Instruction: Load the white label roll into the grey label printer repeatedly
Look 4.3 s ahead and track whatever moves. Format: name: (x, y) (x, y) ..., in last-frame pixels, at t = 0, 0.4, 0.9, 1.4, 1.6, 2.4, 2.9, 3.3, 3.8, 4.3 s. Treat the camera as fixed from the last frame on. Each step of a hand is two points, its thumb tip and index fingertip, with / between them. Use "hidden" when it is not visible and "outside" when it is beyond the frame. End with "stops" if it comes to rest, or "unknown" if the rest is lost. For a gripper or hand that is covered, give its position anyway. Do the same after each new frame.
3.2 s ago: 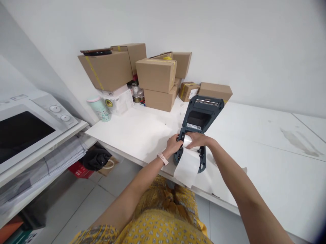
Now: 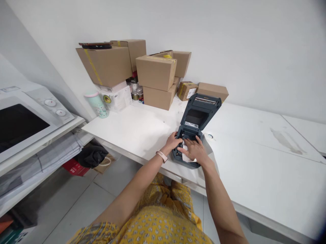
left hand: (181, 141)/(180, 133) (182, 141)/(181, 133) (182, 140)/(181, 133) (182, 140)/(180, 133) (182, 140)/(180, 133) (182, 141)/(180, 133) (182, 141)/(180, 133) (185, 139)/(179, 133) (206, 89)/(205, 83) (191, 175)/(198, 165)
right hand: (179, 147)/(183, 140) (178, 145)/(183, 140) (185, 143)/(185, 145) (187, 145)/(184, 146) (186, 146)/(184, 145) (184, 152)/(184, 148) (183, 159)/(182, 151) (182, 159)/(181, 151) (227, 92)/(229, 86) (214, 112)/(202, 117)

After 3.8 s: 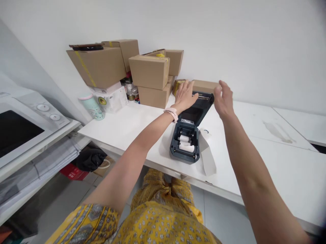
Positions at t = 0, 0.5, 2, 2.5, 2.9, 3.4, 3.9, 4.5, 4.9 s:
grey label printer: (187, 130) (189, 132) (187, 142) (187, 139) (188, 139) (189, 131) (188, 129) (188, 133) (189, 131)
narrow white label roll: (184, 138) (184, 138) (184, 138) (184, 138) (184, 138) (184, 138) (184, 138) (186, 132) (187, 128)
left hand: (198, 86)/(197, 81) (189, 170)/(194, 160) (187, 160)/(186, 165) (187, 160)/(186, 164) (172, 154)/(175, 160) (178, 132)/(177, 125) (179, 137)/(177, 128) (177, 136)/(175, 127) (177, 136)/(176, 126)
right hand: (217, 88)/(220, 83) (206, 108)/(196, 113) (193, 148)/(189, 143) (193, 147)/(186, 145) (194, 155)/(201, 143) (203, 130)/(215, 118) (199, 121)/(202, 115) unknown

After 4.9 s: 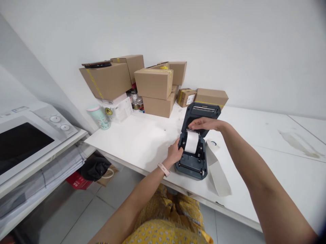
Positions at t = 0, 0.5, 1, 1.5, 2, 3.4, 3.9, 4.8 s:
wide white label roll: (213, 145) (213, 145) (213, 145) (213, 145) (213, 145) hidden (188, 146) (191, 148)
narrow white label roll: (192, 140) (192, 141) (195, 145) (191, 156) (240, 169) (227, 167) stops
right hand: (192, 129)/(189, 128) (189, 127)/(191, 130) (203, 126)/(191, 126) (189, 153)/(187, 149) (235, 171)/(238, 167) unknown

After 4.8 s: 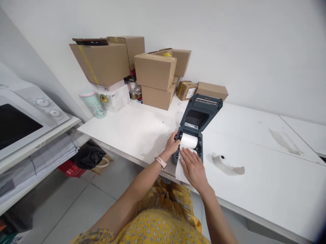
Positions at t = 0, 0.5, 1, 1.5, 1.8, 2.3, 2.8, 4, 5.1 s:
grey label printer: (191, 134) (191, 134) (191, 134) (192, 133) (193, 134) (193, 144) stops
left hand: (179, 141)/(180, 131) (179, 141)/(180, 131) (179, 141)/(179, 131) (207, 93)/(206, 85) (211, 98)/(207, 104) (190, 161)/(197, 152) (185, 167)/(190, 156) (189, 172)/(180, 178) (177, 155)/(174, 145)
right hand: (182, 160)/(180, 150) (177, 160)/(179, 151) (177, 163)/(178, 151) (180, 175)/(182, 163) (181, 180)/(182, 168) (186, 189)/(185, 180) (180, 162)/(172, 149) (205, 160)/(206, 151) (205, 170)/(209, 157)

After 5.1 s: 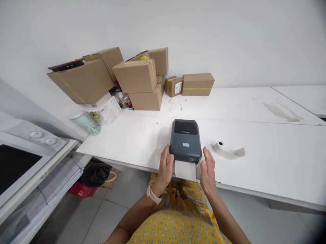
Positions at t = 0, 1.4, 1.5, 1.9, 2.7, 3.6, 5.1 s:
grey label printer: (185, 140) (184, 130) stops
wide white label roll: (184, 138) (184, 138) (184, 138) (181, 136) (208, 137) hidden (206, 137)
narrow white label roll: (220, 146) (220, 146) (220, 146) hidden hidden (200, 144) (183, 141)
left hand: (171, 155)/(168, 146) (174, 140)/(174, 140) (174, 140)/(174, 140) (174, 141)/(174, 140) (173, 140)/(175, 140) (174, 140)/(175, 138) (176, 140)/(174, 137)
right hand: (202, 163)/(204, 149) (188, 114)/(188, 107) (186, 116)/(186, 110) (184, 143)/(176, 131) (209, 142)/(207, 129) (201, 150)/(193, 143) (181, 157)/(178, 148)

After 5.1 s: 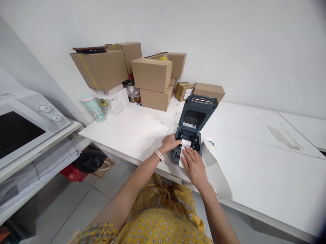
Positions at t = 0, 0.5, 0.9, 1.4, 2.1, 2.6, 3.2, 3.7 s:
grey label printer: (188, 134) (189, 134) (189, 134) (189, 134) (189, 143) stops
left hand: (180, 141)/(178, 138) (181, 141)/(178, 138) (181, 141)/(178, 138) (186, 156)/(177, 138) (184, 169)/(167, 144) (182, 151)/(172, 141) (185, 166)/(182, 172) (187, 166)/(184, 175)
right hand: (183, 158)/(181, 149) (184, 159)/(181, 151) (184, 160)/(181, 153) (212, 139)/(210, 129) (198, 157)/(194, 147) (197, 156)/(196, 150) (204, 161)/(195, 152) (196, 157)/(191, 150)

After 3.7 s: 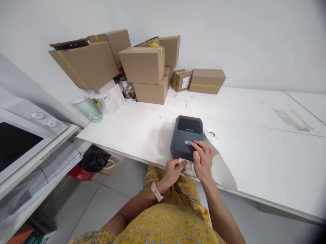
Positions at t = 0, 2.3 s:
grey label printer: (187, 138) (188, 127)
left hand: (187, 161)/(185, 170) (175, 136)/(173, 123)
right hand: (196, 152)/(190, 144) (187, 139)/(186, 132)

